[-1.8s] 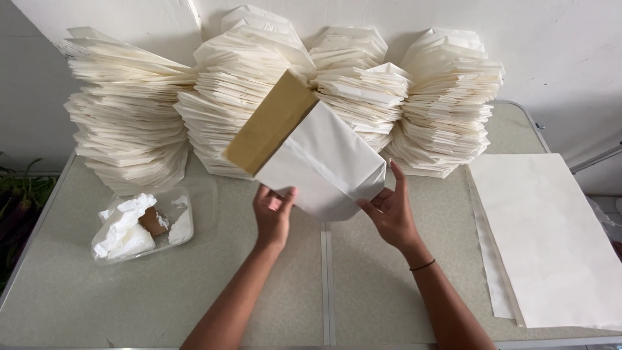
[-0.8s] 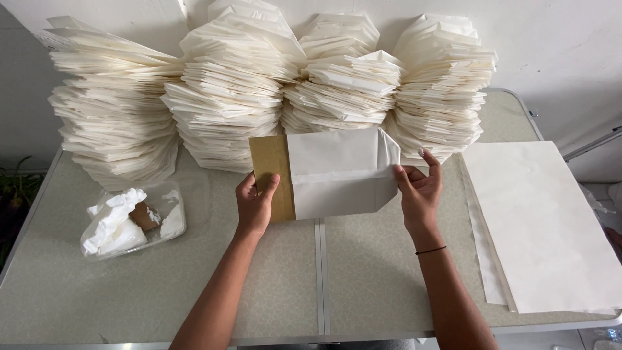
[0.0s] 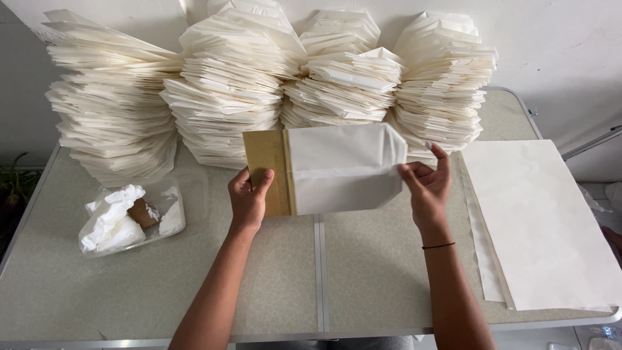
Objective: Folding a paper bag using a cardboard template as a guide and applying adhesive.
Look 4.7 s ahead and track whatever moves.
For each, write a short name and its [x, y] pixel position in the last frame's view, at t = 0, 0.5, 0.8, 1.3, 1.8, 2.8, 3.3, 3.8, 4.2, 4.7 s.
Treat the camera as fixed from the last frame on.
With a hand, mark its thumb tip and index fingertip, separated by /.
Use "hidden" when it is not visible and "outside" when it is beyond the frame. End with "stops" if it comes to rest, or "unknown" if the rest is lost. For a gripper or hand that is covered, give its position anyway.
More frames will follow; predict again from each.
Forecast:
white paper bag: [346, 169] [514, 109] [363, 123] [335, 153] [340, 158] [341, 151] [339, 144] [335, 140] [320, 140] [333, 148]
brown cardboard template: [269, 170] [308, 213] [330, 251] [330, 258] stops
left hand: [272, 173]/[266, 178] [275, 187]/[266, 169] [306, 209]/[295, 192] [325, 205]/[320, 201] [323, 208]/[316, 197] [329, 210]/[312, 180] [327, 213]/[315, 187] [328, 212]/[315, 188] [329, 210]/[316, 186] [331, 214]/[323, 190]
right hand: [402, 167]/[429, 144] [522, 162]/[543, 162] [384, 181]/[407, 149] [345, 206]/[363, 172] [343, 206]/[367, 163] [335, 209]/[357, 177] [342, 201]/[364, 172] [350, 196]/[370, 166] [338, 206]/[358, 169] [351, 196]/[364, 167]

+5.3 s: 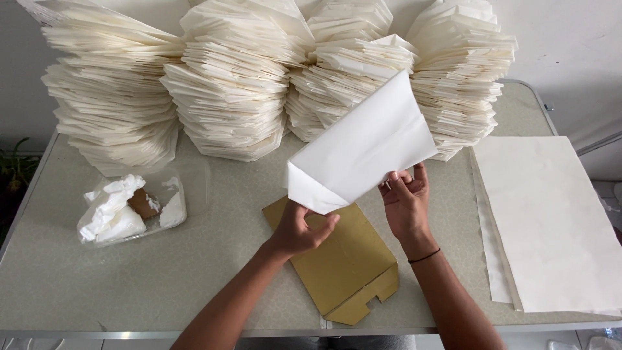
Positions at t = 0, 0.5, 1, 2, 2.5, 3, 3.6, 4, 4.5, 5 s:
white paper bag: [362, 148] [352, 143] [357, 158] [342, 180] [347, 182] [345, 182] [344, 182] [342, 180] [340, 179] [333, 181]
left hand: [336, 220]/[331, 195] [329, 204]/[315, 183] [298, 185]/[298, 177] [327, 206]/[329, 200] [333, 211]/[335, 207] [328, 207]/[331, 206] [328, 207]/[331, 207] [332, 213]/[335, 205] [333, 212]/[333, 209] [329, 208]/[329, 208]
right hand: [392, 175]/[408, 153] [421, 166]/[438, 149] [425, 167]/[479, 169] [345, 209]/[367, 203] [337, 214]/[354, 209] [343, 207]/[365, 200] [344, 209]/[374, 198] [346, 207]/[366, 205] [343, 208]/[362, 204] [343, 205]/[361, 203]

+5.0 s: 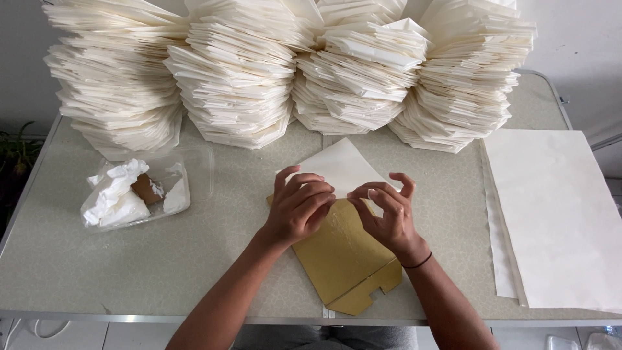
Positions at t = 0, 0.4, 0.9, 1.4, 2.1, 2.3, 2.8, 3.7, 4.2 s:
white paper bag: [340, 171] [326, 169] [330, 151] [334, 183] [342, 178] [343, 177] [346, 176] stops
left hand: [335, 199]/[335, 198] [300, 181]/[303, 180] [280, 173]/[278, 174] [342, 215]/[336, 211] [341, 207]/[338, 205] [336, 202]/[336, 201] [342, 207]/[341, 206] [334, 200]/[336, 198] [329, 198]/[329, 198]
right hand: [350, 196]/[370, 194] [372, 180]/[386, 175] [401, 171]/[431, 168] [358, 202]/[369, 210] [350, 205]/[368, 200] [355, 201]/[376, 197] [348, 208]/[362, 210] [351, 205]/[370, 206] [357, 204]/[366, 204]

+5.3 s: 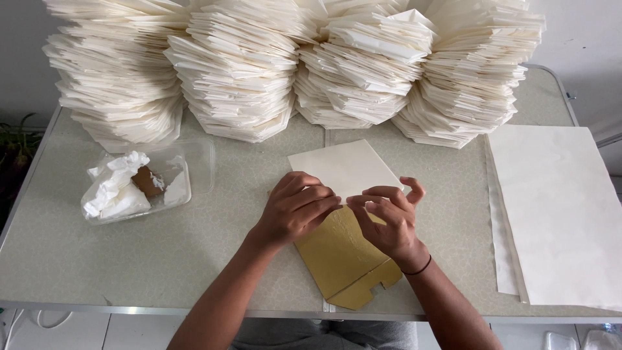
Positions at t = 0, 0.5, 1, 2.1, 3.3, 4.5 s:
white paper bag: [345, 172] [347, 171] [346, 175] [332, 172] [339, 174] [367, 137]
left hand: [338, 201]/[340, 201] [338, 199]/[341, 202] [333, 194]/[332, 193] [339, 201]/[339, 201] [329, 189]/[332, 188] [347, 202]/[343, 184]
right hand: [350, 201]/[366, 205] [350, 204]/[364, 208] [361, 198]/[381, 203] [344, 203]/[365, 200] [366, 196]/[381, 207] [448, 164]/[450, 159]

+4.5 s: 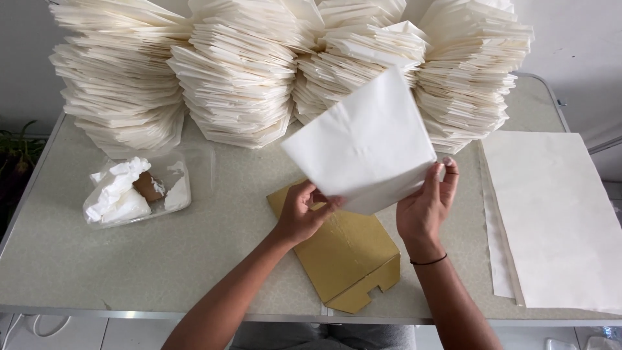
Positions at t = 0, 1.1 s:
white paper bag: [363, 142] [330, 127]
left hand: [345, 205]/[341, 187] [336, 194]/[322, 171]
right hand: [443, 168]/[445, 163] [358, 185]/[386, 158]

